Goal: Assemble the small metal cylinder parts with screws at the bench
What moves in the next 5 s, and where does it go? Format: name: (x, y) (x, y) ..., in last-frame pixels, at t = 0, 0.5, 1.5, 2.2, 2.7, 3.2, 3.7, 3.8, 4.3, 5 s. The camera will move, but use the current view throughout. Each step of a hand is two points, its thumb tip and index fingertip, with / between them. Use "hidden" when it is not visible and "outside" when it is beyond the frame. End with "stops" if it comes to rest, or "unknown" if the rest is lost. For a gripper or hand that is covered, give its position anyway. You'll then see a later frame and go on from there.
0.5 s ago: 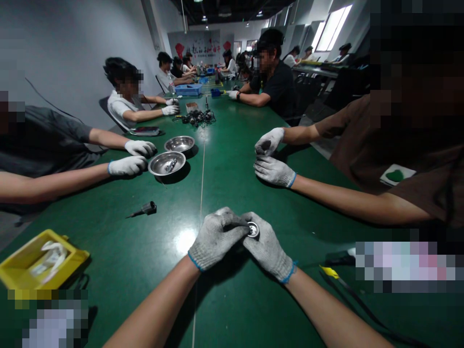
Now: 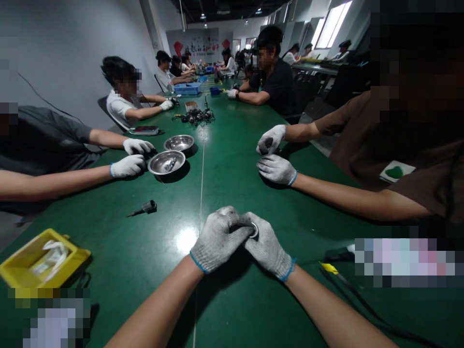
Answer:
left hand: (248, 229)/(256, 230) (249, 230)/(255, 233) (230, 218)/(233, 216) (230, 221)/(235, 220) (228, 221)/(235, 220) (227, 223)/(235, 221) (232, 217)/(235, 218) (239, 220)/(243, 221) (251, 231)/(255, 233) (255, 234)/(259, 238)
right hand: (241, 236)/(239, 232) (239, 235)/(238, 232) (240, 227)/(239, 226) (243, 228)/(242, 224) (242, 226)/(244, 231) (243, 224)/(246, 231) (242, 226)/(243, 230) (243, 229)/(244, 230) (240, 234)/(246, 239) (239, 237)/(239, 238)

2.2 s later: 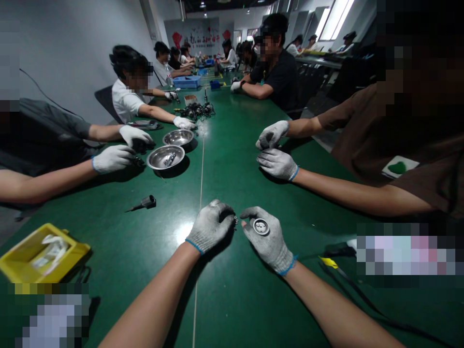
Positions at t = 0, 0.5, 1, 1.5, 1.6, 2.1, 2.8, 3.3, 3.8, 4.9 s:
left hand: (230, 216)/(235, 215) (227, 216)/(235, 215) (226, 218)/(235, 216) (232, 212)/(235, 213) (239, 215)/(243, 216) (251, 226)/(255, 228) (255, 229)/(259, 233) (253, 230)/(261, 234) (251, 227)/(249, 229) (232, 207)/(235, 207)
right hand: (243, 223)/(242, 219) (241, 221)/(244, 226) (242, 219)/(246, 226) (241, 221)/(243, 225) (243, 224)/(243, 225) (240, 229)/(246, 234) (239, 232)/(238, 233) (238, 231)/(240, 234) (238, 228)/(241, 232) (241, 215)/(240, 213)

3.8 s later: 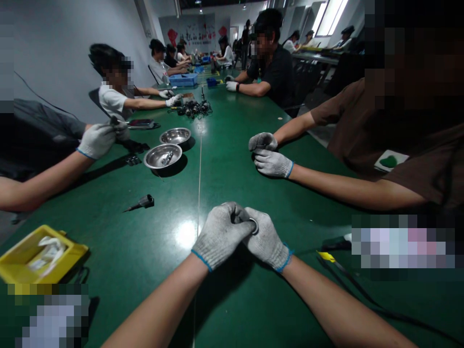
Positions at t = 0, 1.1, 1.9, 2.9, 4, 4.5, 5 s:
silver metal cylinder with shaft: (254, 226) (258, 216) (257, 212) (252, 221) (252, 224) (248, 218) (252, 215)
left hand: (249, 224)/(247, 226) (231, 205)/(233, 205) (234, 212)/(236, 209) (246, 220)/(248, 222) (246, 223)/(248, 225) (223, 203)/(229, 202) (227, 219)/(232, 218)
right hand: (237, 225)/(239, 229) (239, 213)/(238, 210) (237, 210)/(237, 212) (239, 226)/(235, 222) (235, 226)/(239, 229) (235, 220)/(237, 219) (239, 216)/(240, 214)

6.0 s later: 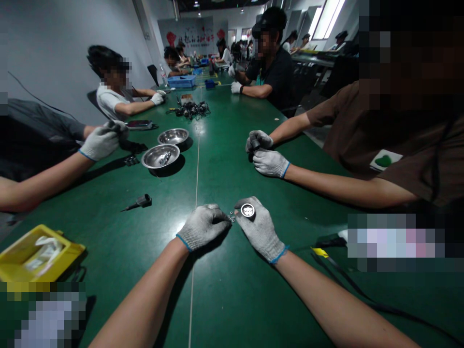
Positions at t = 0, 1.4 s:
left hand: (227, 223)/(229, 226) (228, 214)/(227, 211)

